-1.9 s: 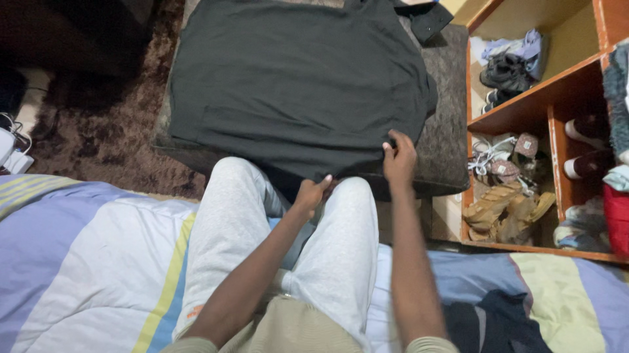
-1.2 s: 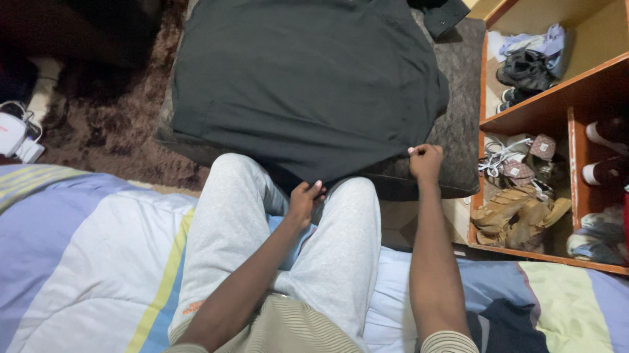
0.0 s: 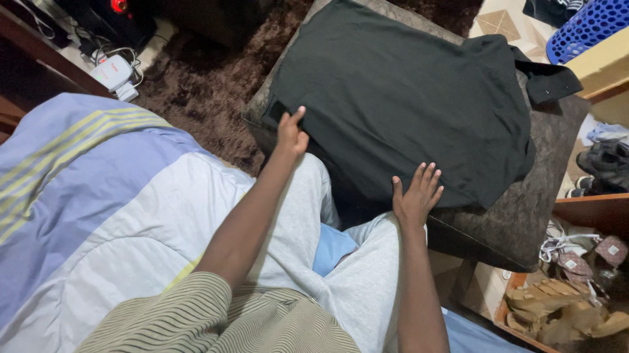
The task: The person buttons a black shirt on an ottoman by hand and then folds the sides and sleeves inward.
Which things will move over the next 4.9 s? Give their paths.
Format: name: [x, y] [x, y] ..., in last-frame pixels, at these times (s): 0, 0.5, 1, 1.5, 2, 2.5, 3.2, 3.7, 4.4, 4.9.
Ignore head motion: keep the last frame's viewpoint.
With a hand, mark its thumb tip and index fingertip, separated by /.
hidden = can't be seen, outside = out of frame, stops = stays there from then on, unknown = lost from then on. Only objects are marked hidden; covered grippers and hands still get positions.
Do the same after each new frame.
black button-up shirt: [405, 110] [400, 111] [393, 104] [393, 104] [393, 104] [393, 104] [375, 125] [415, 100] [391, 115] [391, 109]
left hand: [303, 110]/[290, 112] [285, 104]/[281, 113] [324, 109]/[326, 94] [346, 112]/[328, 86] [351, 112]/[333, 85] [350, 116]/[333, 89] [354, 117]/[341, 91] [356, 119]/[342, 93] [354, 188]/[355, 174] [298, 112]/[302, 115]
right hand: [394, 176]/[425, 165] [421, 170]/[423, 171] [385, 150]/[401, 138] [379, 140]/[405, 128] [382, 142]/[411, 128] [494, 169]/[518, 171] [530, 97]/[546, 96] [406, 173]/[399, 175] [369, 208]/[375, 204] [379, 201]/[380, 199]

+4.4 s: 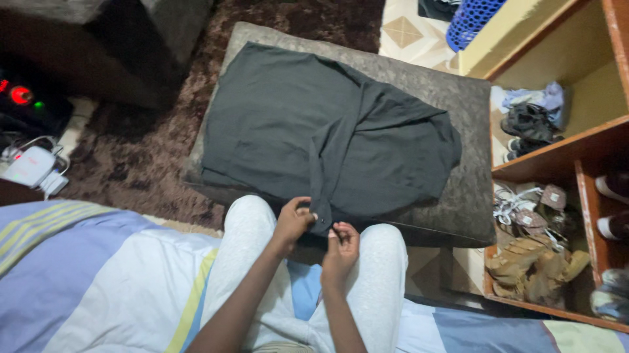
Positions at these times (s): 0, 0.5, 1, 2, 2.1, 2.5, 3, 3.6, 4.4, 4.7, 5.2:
black button-up shirt: [326, 139] [324, 134] [325, 138] [326, 132] [323, 131] [324, 140] [328, 152] [332, 145] [328, 126] stops
left hand: [315, 215]/[313, 200] [240, 160]/[244, 162] [235, 134]/[215, 118] [230, 74]/[219, 72] [229, 72]/[218, 67] [230, 74]/[225, 74] [295, 70]/[292, 67] [351, 87]/[347, 70] [284, 93]/[271, 73] [311, 120]/[297, 99] [259, 103]/[241, 84]
right hand: [333, 232]/[336, 227] [341, 222]/[341, 219] [365, 101]/[353, 87] [405, 116]/[406, 99] [418, 124]/[416, 107] [431, 126]/[430, 118] [441, 129]/[439, 124] [441, 122]/[438, 120] [348, 111]/[360, 91] [324, 125]/[335, 105] [342, 125]/[358, 105]

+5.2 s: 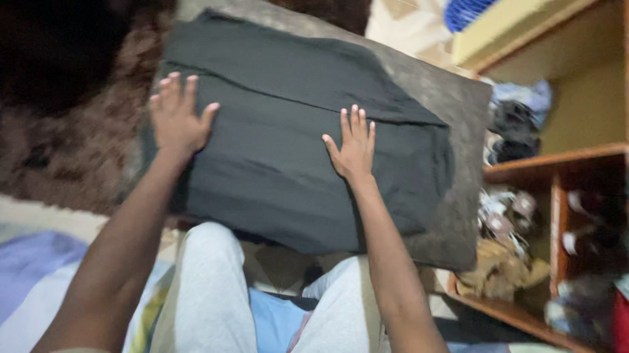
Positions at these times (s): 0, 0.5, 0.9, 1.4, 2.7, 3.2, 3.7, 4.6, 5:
black button-up shirt: [300, 135] [300, 135] [300, 135] [300, 135] [319, 156] [314, 152] [308, 152] [308, 180] [317, 151]
left hand: [215, 105]/[189, 75] [219, 111]/[195, 82] [218, 108]/[193, 80] [217, 103]/[193, 76] [206, 210]/[185, 174] [177, 194]/[186, 176] [172, 192]/[176, 177] [135, 192]/[153, 180] [180, 146]/[160, 129]
right hand: [326, 137]/[347, 111] [395, 144]/[420, 134] [399, 139]/[428, 124] [409, 136]/[432, 121] [424, 239]/[422, 230] [421, 237]/[420, 228] [410, 235]/[415, 224] [438, 243]/[436, 233] [425, 226]/[428, 224]

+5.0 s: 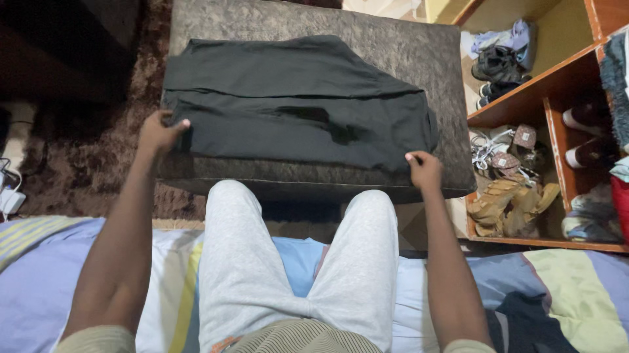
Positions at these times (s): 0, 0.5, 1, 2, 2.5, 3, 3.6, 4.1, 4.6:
black button-up shirt: [300, 106] [301, 107] [301, 103] [291, 110] [297, 108] [299, 110] [297, 115] [291, 115] [287, 118]
left hand: [186, 124]/[168, 115] [190, 123]/[176, 117] [179, 119]/[174, 122] [223, 152]/[188, 125] [214, 144]/[179, 123] [193, 147]/[167, 145] [185, 141]/[187, 144] [175, 163]/[167, 165] [207, 147]/[192, 133]
right hand: [408, 156]/[411, 155] [397, 163]/[400, 152] [351, 128]/[355, 131] [292, 176]/[302, 146] [390, 172]/[401, 161] [418, 176]/[422, 181] [413, 177]/[416, 177] [414, 175]/[415, 175] [335, 166]/[346, 142]

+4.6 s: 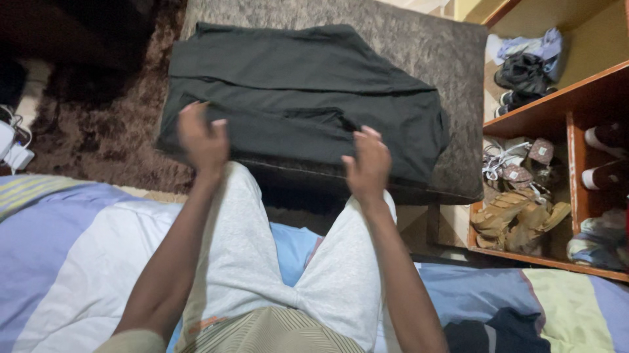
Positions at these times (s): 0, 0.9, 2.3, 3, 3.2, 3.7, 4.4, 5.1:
black button-up shirt: [305, 101] [305, 101] [300, 122] [295, 141] [297, 141] [315, 138] [303, 130] [303, 130]
left hand: [220, 122]/[206, 106] [224, 116]/[199, 92] [200, 101]/[206, 91] [346, 146]/[353, 138] [339, 154]/[350, 142] [217, 125]/[218, 110] [249, 106]/[236, 83] [241, 105]/[227, 82]
right hand: [346, 157]/[360, 134] [323, 140]/[343, 116] [337, 134]/[334, 122] [412, 121]/[418, 118] [417, 120]/[428, 117] [314, 137]/[314, 127] [272, 119]/[287, 85] [273, 119]/[292, 88]

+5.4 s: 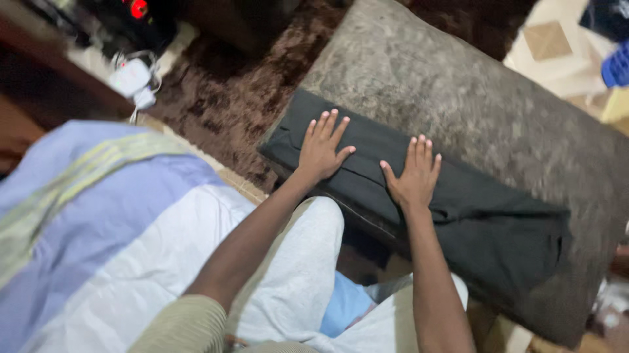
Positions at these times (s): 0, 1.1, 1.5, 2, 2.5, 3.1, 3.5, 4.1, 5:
black button-up shirt: [413, 191] [413, 191] [413, 191] [413, 191] [407, 188] [437, 207] [447, 215] [451, 221] [450, 207]
left hand: [352, 147]/[343, 116] [343, 145]/[335, 113] [342, 145]/[334, 113] [346, 141]/[337, 109] [283, 144]/[271, 139] [316, 215]/[307, 200] [329, 235]/[325, 223] [348, 201]/[362, 185] [390, 121]/[385, 116]
right hand: [382, 163]/[416, 139] [503, 213]/[543, 208] [486, 241]/[528, 243] [441, 210]/[498, 203] [284, 172]/[305, 129] [381, 164]/[388, 156] [417, 209]/[409, 194] [409, 207]/[409, 195] [421, 211]/[440, 203]

